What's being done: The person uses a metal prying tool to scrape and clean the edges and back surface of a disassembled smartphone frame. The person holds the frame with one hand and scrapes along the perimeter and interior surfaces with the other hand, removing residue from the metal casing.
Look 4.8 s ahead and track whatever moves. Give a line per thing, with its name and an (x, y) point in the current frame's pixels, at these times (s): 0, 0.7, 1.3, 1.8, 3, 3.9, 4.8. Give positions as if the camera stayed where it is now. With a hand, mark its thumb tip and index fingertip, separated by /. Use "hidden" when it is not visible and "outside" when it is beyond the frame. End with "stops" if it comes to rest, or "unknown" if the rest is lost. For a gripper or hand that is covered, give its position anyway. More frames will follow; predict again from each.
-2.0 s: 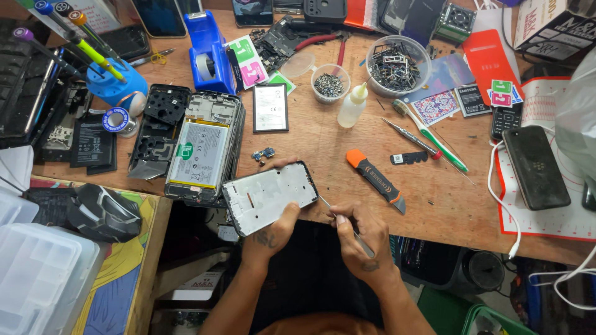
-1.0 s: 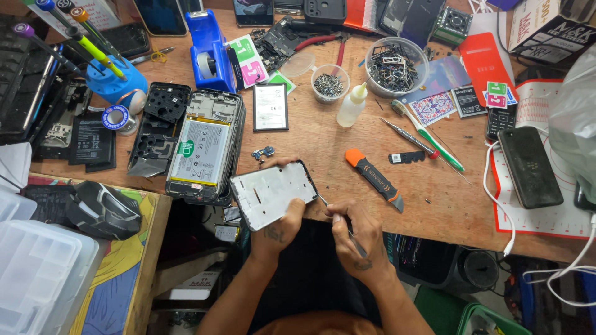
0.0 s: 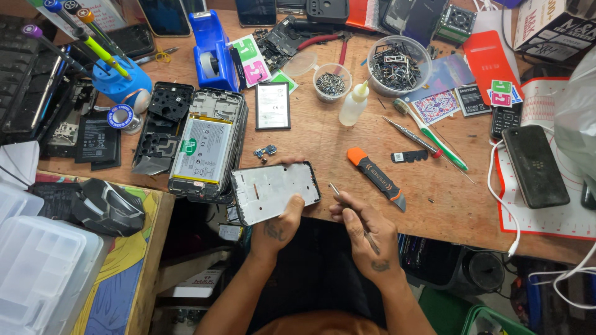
smartphone frame with silver plate: (275, 192) (272, 201) (273, 192) (272, 192) (271, 193) (272, 213) (297, 235)
metal tweezers (prying tool): (355, 218) (348, 227) (344, 228) (340, 223) (341, 227) (351, 213) (366, 201)
left hand: (295, 198)/(295, 166) (296, 205)/(285, 164) (295, 196)/(297, 170) (299, 197)/(295, 169) (292, 199)/(288, 165) (299, 210)/(287, 171) (318, 223)/(308, 191)
right hand: (347, 211)/(341, 195) (332, 210)/(340, 212) (329, 208)/(337, 212) (324, 205)/(333, 207) (327, 208)/(334, 209) (332, 196)/(330, 188) (336, 199)/(334, 196)

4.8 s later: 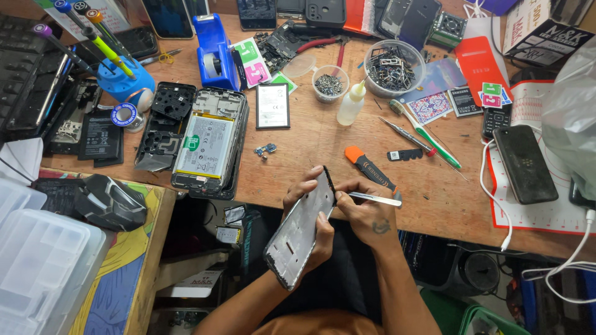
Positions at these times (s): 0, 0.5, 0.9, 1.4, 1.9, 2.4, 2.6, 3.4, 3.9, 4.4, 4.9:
smartphone frame with silver plate: (301, 227) (285, 214) (291, 220) (302, 222) (300, 221) (293, 219) (288, 218) (283, 213) (281, 216) (305, 229) (308, 228)
metal tweezers (prying tool): (367, 196) (370, 195) (360, 203) (352, 201) (347, 204) (354, 204) (357, 206) (373, 212) (357, 205) stops
left hand: (320, 216)/(311, 184) (312, 214)/(299, 174) (314, 214)/(304, 175) (317, 219)/(315, 176) (316, 216)/(312, 173) (314, 210)/(302, 172) (309, 212)/(296, 172) (306, 209)/(292, 170) (306, 209)/(291, 174) (320, 217)/(314, 181) (321, 218)/(317, 181)

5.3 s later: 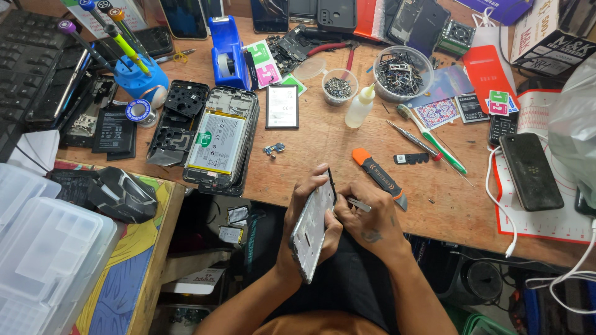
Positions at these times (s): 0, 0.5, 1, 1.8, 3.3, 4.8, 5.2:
smartphone frame with silver plate: (313, 224) (303, 219) (293, 216) (296, 205) (325, 227) (328, 257) (329, 256)
metal tweezers (prying tool): (356, 203) (360, 203) (366, 204) (369, 207) (383, 195) (359, 230) (361, 230)
left hand: (327, 216)/(324, 178) (321, 211)/(310, 175) (313, 211)/(299, 172) (312, 199)/(301, 165) (329, 216)/(303, 170) (310, 236)/(318, 212) (310, 237)/(319, 216)
right hand: (336, 198)/(342, 194) (340, 192)/(343, 194) (341, 193)/(343, 188) (351, 195)/(344, 185) (351, 189)/(359, 175) (341, 216)/(352, 217) (342, 213)/(354, 218)

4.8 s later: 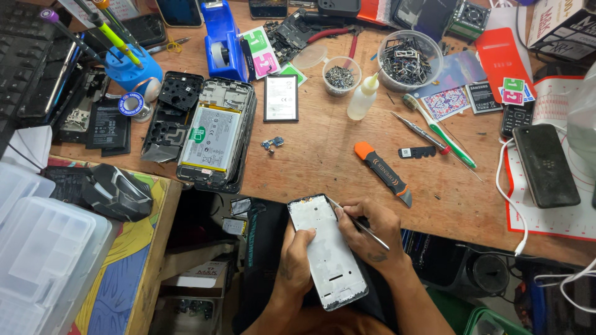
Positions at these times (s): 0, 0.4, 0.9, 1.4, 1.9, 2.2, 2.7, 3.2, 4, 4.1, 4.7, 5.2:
smartphone frame with silver plate: (327, 251) (328, 251) (327, 249) (321, 248) (311, 244) (295, 190) (288, 170) (289, 178) (286, 174) (285, 170) stops
metal tweezers (prying tool): (359, 224) (360, 225) (356, 222) (359, 204) (376, 192) (378, 192) (366, 187) (365, 183) (364, 182) (368, 178) stops
left hand: (308, 231)/(317, 206) (309, 231)/(318, 210) (310, 228)/(318, 205) (304, 227)/(324, 209) (276, 211)/(326, 207) (325, 209)/(317, 179) (311, 177)/(310, 152) (312, 182)/(311, 157) (310, 181)/(311, 160) (308, 180)/(310, 159) (306, 176)/(313, 157) (306, 176)/(313, 156)
right hand: (340, 210)/(351, 212) (341, 207)/(353, 212) (337, 210)/(349, 212) (334, 199)/(340, 199) (344, 195)/(348, 187) (352, 187)/(357, 180) (331, 175)/(343, 168) (332, 170)/(340, 165) (334, 175)/(339, 169) (336, 175)/(338, 169) (339, 179)/(344, 170) (346, 181)/(353, 173)

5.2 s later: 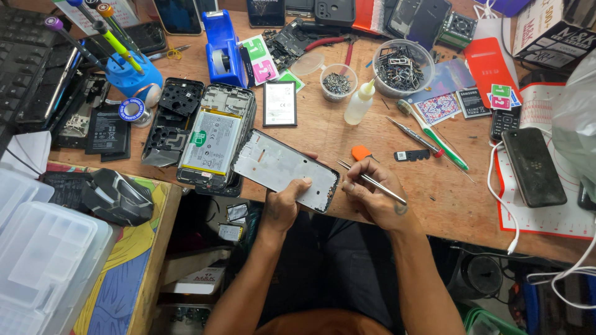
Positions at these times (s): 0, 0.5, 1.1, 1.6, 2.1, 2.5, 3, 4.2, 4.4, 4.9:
smartphone frame with silver plate: (285, 171) (285, 171) (287, 188) (290, 195) (296, 193) (291, 184) (289, 174) (295, 183) (293, 189) (300, 219)
metal tweezers (prying tool): (372, 181) (379, 191) (369, 196) (365, 197) (360, 200) (371, 195) (384, 201) (366, 209) (371, 203) (372, 201)
left hand: (305, 180)/(313, 160) (308, 181)/(309, 159) (309, 188)/(310, 163) (313, 193)/(313, 169) (318, 192)/(323, 173) (314, 188)/(317, 169) (313, 183)/(308, 164) (320, 192)/(316, 168) (313, 191)/(318, 187) (325, 210)/(320, 180)
right hand: (345, 184)/(352, 177) (348, 185)/(355, 181) (342, 181)/(348, 180) (332, 184)/(339, 177) (341, 186)/(341, 181) (349, 183)/(351, 178) (364, 186)/(362, 171) (347, 197)/(354, 195) (353, 194)/(351, 181) (344, 192)/(346, 192)

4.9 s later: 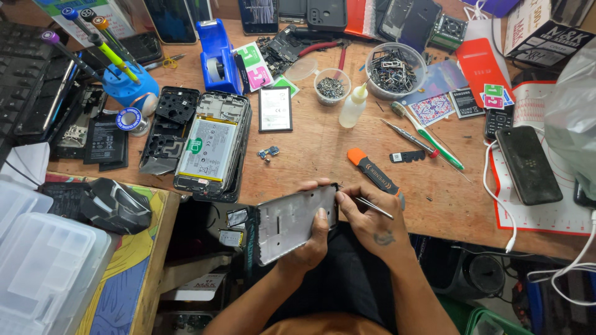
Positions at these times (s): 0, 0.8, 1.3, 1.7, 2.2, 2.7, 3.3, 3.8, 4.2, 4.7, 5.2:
smartphone frame with silver plate: (296, 222) (302, 215) (288, 200) (284, 196) (286, 194) (285, 197) (286, 196) (284, 196) (284, 196) (282, 194) (278, 198)
metal tweezers (prying tool): (368, 203) (362, 199) (376, 198) (370, 205) (352, 220) (350, 220) (339, 220) (346, 223) (344, 222) (346, 221) (348, 217)
left hand: (321, 213)/(315, 184) (326, 212)/(322, 188) (314, 202)/(306, 175) (307, 199)/(300, 172) (312, 198)/(296, 170) (313, 200)/(298, 172) (318, 204)/(313, 202) (315, 204)/(308, 176) (310, 205)/(314, 191) (311, 204)/(309, 180) (306, 204)/(308, 185)
right hand: (340, 195)/(342, 195) (343, 193)/(346, 191) (351, 187)/(352, 191) (355, 194)/(345, 177) (340, 212)/(349, 211) (338, 210)/(349, 211) (328, 207)/(339, 212) (336, 211)/(346, 216) (333, 209)/(343, 213) (335, 208)/(344, 212) (338, 202)/(346, 205)

